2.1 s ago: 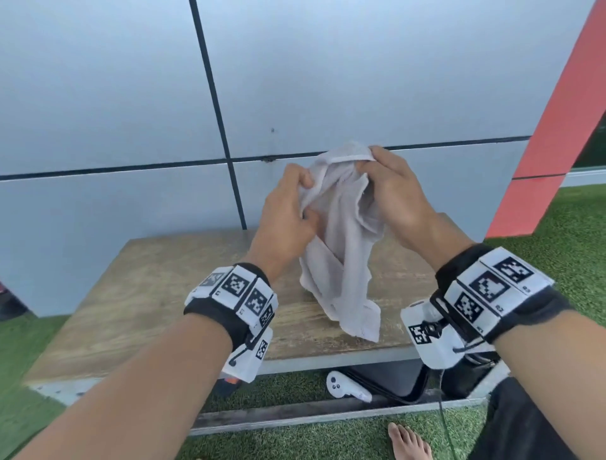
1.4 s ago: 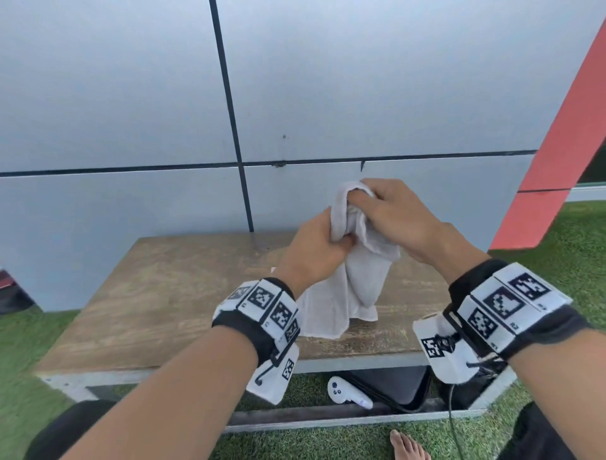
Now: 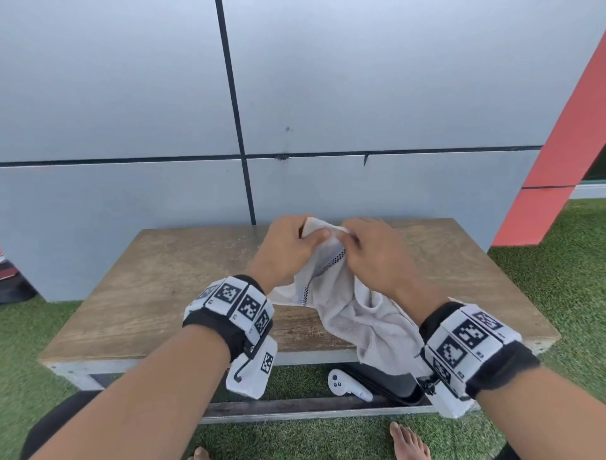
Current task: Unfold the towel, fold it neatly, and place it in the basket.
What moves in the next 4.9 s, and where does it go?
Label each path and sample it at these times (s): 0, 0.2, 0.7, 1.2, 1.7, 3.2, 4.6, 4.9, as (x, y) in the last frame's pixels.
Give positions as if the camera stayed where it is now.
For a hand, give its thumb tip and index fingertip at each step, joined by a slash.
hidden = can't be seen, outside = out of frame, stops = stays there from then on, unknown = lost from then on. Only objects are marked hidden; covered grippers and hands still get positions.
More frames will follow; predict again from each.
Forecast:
light grey towel with checkered stripe: (348, 302) (348, 301) (355, 318) (361, 293) (373, 335) (290, 166) (302, 276) (305, 286)
left hand: (325, 231)/(317, 244) (317, 232)/(303, 249) (312, 252)/(304, 265) (266, 249)/(249, 266) (336, 317)/(322, 328) (239, 141)/(248, 138) (225, 281)/(236, 289) (229, 277)/(239, 286)
right hand: (340, 236)/(343, 244) (338, 238)/(344, 244) (330, 247)/(335, 235) (400, 181)/(401, 195) (390, 305)/(392, 313) (342, 131)/(340, 136) (370, 267)/(365, 281) (367, 265)/(360, 278)

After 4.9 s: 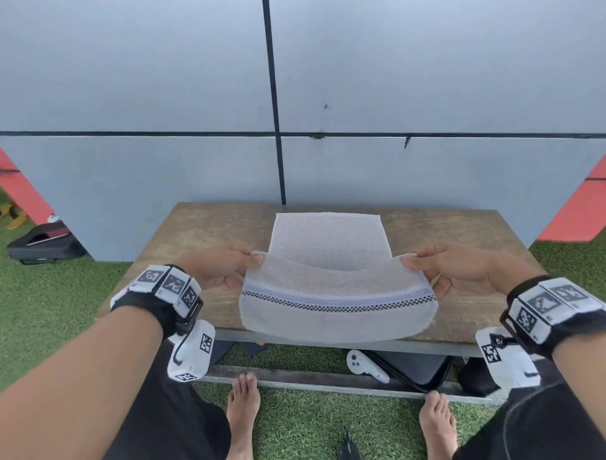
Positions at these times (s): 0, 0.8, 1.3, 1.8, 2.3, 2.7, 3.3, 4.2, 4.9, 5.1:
light grey towel with checkered stripe: (336, 278) (332, 270) (328, 276) (334, 270) (332, 268) (333, 267) (330, 267) (337, 260) (337, 261) (338, 265)
left hand: (262, 262)/(271, 271) (285, 210)/(281, 205) (278, 238)/(277, 230) (346, 238)/(346, 236) (342, 228)/(344, 228) (339, 223)/(340, 222) (338, 226)/(336, 226) (306, 239)/(302, 241) (268, 229)/(264, 237) (268, 234)/(270, 237)
right hand: (402, 263)/(394, 275) (370, 215)/(376, 216) (355, 239)/(358, 231) (344, 240)/(349, 226) (354, 222)/(348, 221) (351, 223)/(345, 224) (338, 224)/(339, 228) (376, 199)/(376, 205) (408, 204)/(407, 215) (414, 212)/(413, 222)

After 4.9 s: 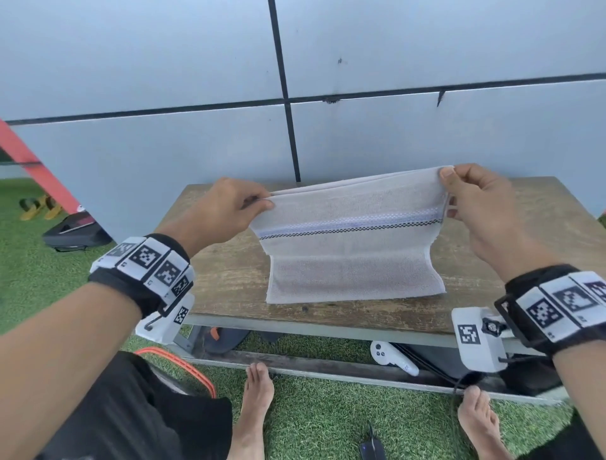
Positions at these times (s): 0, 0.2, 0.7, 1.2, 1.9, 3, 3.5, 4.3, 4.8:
light grey towel with checkered stripe: (352, 239) (353, 244) (354, 244) (355, 177) (354, 285) (357, 282) (357, 284) (349, 242) (350, 258)
left hand: (270, 204)/(266, 213) (269, 209)/(272, 213) (253, 212)/(261, 208) (245, 111)/(253, 115) (261, 284)/(259, 289) (288, 242)/(289, 248) (290, 244)/(290, 245) (274, 258)/(274, 240) (279, 272)/(269, 283)
right hand: (441, 167)/(440, 180) (449, 175)/(448, 188) (457, 175)/(455, 177) (468, 66)/(471, 70) (459, 283)/(457, 295) (431, 248)/(435, 257) (429, 250)/(429, 253) (444, 255)/(443, 241) (433, 273)/(440, 283)

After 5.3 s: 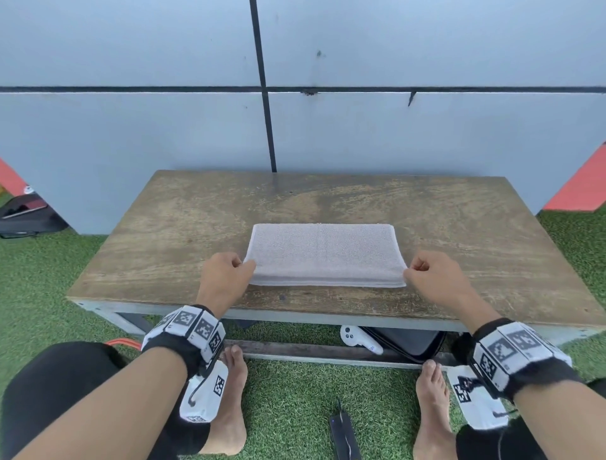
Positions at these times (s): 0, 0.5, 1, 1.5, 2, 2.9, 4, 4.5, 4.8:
light grey towel with checkered stripe: (326, 255) (325, 255) (326, 255) (327, 257) (319, 270) (329, 264) (340, 269) stops
left hand: (249, 264)/(239, 279) (268, 251)/(254, 251) (319, 249)/(316, 226) (297, 252)/(274, 228) (291, 275)/(251, 260) (274, 291)/(295, 272) (312, 248)/(306, 251) (312, 242)/(305, 247) (303, 239)/(299, 242)
right hand: (409, 273)/(414, 278) (393, 258)/(400, 256) (335, 250)/(339, 227) (372, 247)/(375, 229) (355, 285)/(353, 263) (339, 306)/(326, 292) (366, 256)/(373, 277) (368, 251)/(375, 273) (376, 247)/(385, 256)

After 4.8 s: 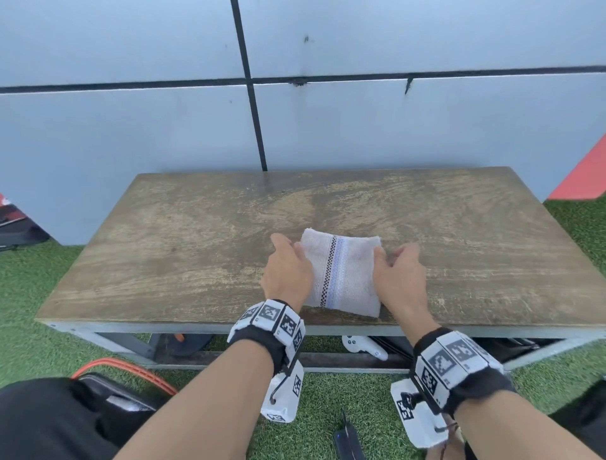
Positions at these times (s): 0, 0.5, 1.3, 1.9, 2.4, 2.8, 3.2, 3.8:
light grey towel with checkered stripe: (342, 272) (337, 268) (336, 272) (333, 282) (227, 251) outside outside (89, 451)
left hand: (297, 243)/(292, 247) (332, 263)/(327, 235) (316, 266)/(301, 238) (313, 289)/(292, 292) (206, 258)/(214, 252) outside outside outside
right hand: (378, 248)/(388, 258) (341, 262)/(345, 236) (340, 266)/(353, 244) (351, 290)/(359, 290) (263, 257)/(253, 255) (3, 286)/(9, 243) outside (111, 415)/(77, 413)

